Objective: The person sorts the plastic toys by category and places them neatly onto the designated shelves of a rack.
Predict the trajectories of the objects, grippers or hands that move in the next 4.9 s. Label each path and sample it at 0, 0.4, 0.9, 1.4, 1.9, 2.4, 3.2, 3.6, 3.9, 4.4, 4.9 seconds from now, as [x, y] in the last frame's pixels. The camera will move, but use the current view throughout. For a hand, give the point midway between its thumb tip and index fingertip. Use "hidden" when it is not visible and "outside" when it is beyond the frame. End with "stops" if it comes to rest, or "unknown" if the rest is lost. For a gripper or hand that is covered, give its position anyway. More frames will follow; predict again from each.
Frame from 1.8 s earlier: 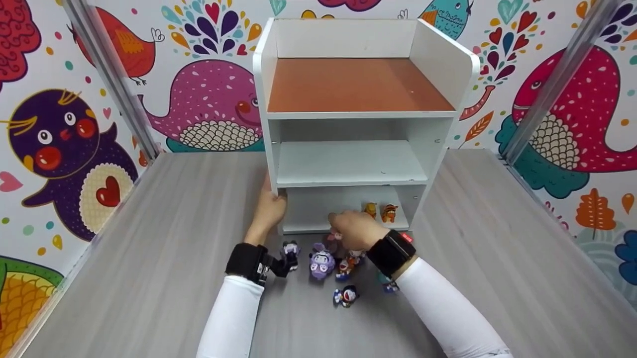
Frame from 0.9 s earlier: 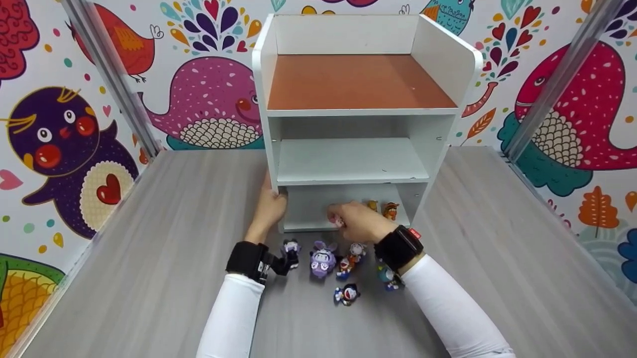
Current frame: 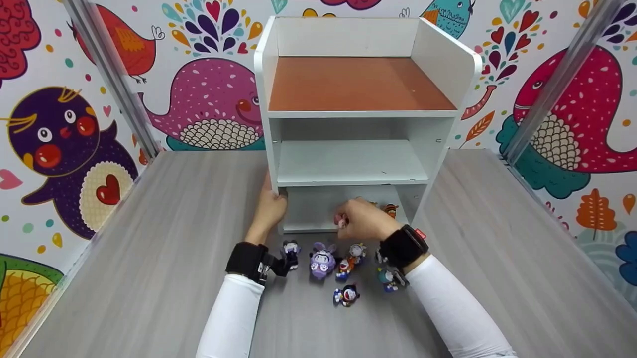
pink piglet figurine: [341, 224] [342, 225] [344, 210] [347, 207] [349, 211] stops
right hand: [345, 235] [347, 230] [346, 219] [350, 214] [352, 217] [355, 217] [353, 215] [367, 230] [372, 235] [347, 290] [347, 302]

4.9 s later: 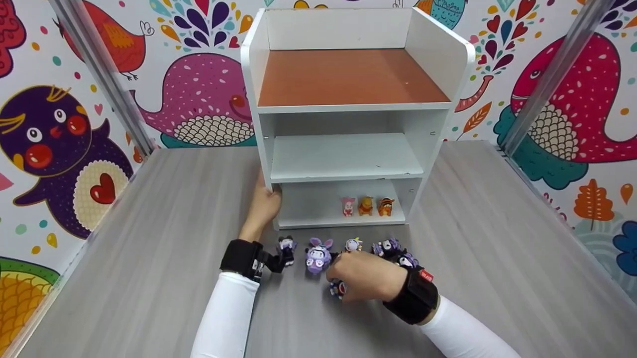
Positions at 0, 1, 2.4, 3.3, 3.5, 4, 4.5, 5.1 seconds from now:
Doraemon figurine with black horned hood: [338, 288] [335, 290] [351, 236] [353, 223] [352, 224] [350, 220] [378, 189] [393, 161]
right hand: [342, 297] [340, 295] [344, 245] [351, 229] [350, 229] [348, 224] [375, 189] [391, 161]

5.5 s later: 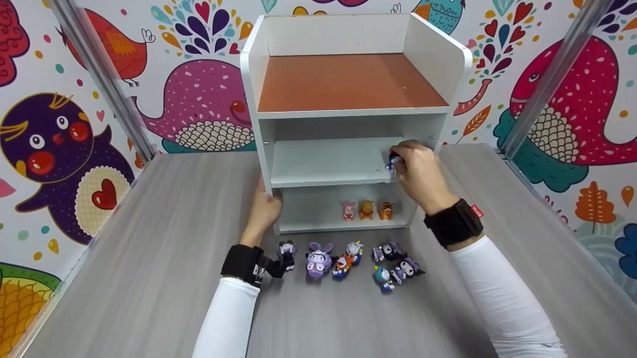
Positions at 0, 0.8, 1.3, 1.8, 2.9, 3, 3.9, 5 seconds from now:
Doraemon figurine with white and yellow hood: [354, 252] [354, 252] [354, 252] [354, 252] [354, 252] [354, 252] [353, 249] [370, 212]
right hand: [395, 159] [397, 156] [397, 156] [400, 155] [355, 244] [352, 251] [356, 253] [361, 216]

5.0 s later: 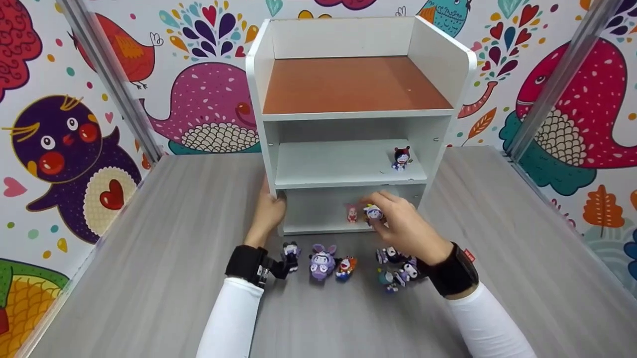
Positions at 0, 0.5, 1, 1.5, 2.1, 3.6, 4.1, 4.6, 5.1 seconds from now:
Doraemon figurine with white and yellow hood: [373, 214] [383, 202] [384, 179] [382, 165] [374, 161] stops
right hand: [365, 218] [375, 204] [381, 180] [379, 165] [373, 161] [378, 176] [350, 253] [346, 272] [346, 277]

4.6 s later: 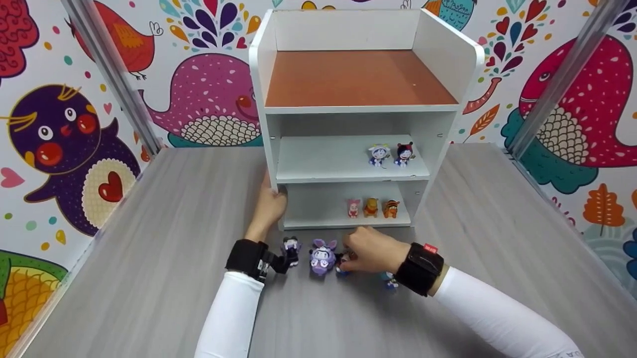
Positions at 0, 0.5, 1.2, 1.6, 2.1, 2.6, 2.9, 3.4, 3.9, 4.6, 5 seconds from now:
Doraemon figurine with orange hood: [343, 264] [344, 262] [348, 259] [348, 251] [346, 245] [344, 227] [343, 198] [351, 150] stops
right hand: [346, 267] [346, 272] [341, 262] [343, 256] [342, 253] [337, 233] [337, 205] [345, 155] [350, 155] stops

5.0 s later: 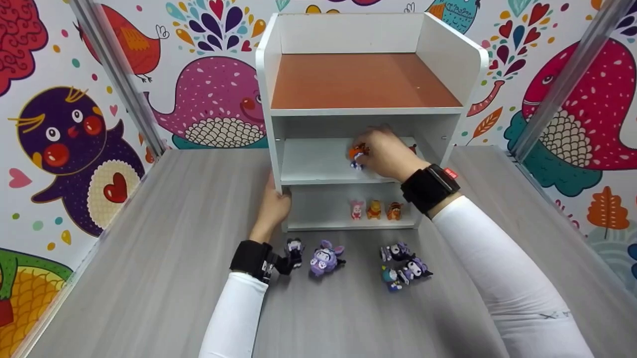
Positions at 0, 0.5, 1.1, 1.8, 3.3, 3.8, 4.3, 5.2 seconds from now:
Doraemon figurine with teal hood: [391, 278] [391, 278] [391, 278] [391, 278] [390, 279] [381, 264] [375, 255] [373, 248]
right hand: [353, 161] [357, 156] [385, 192] [389, 257] [386, 283] [381, 272] [369, 260] [364, 257]

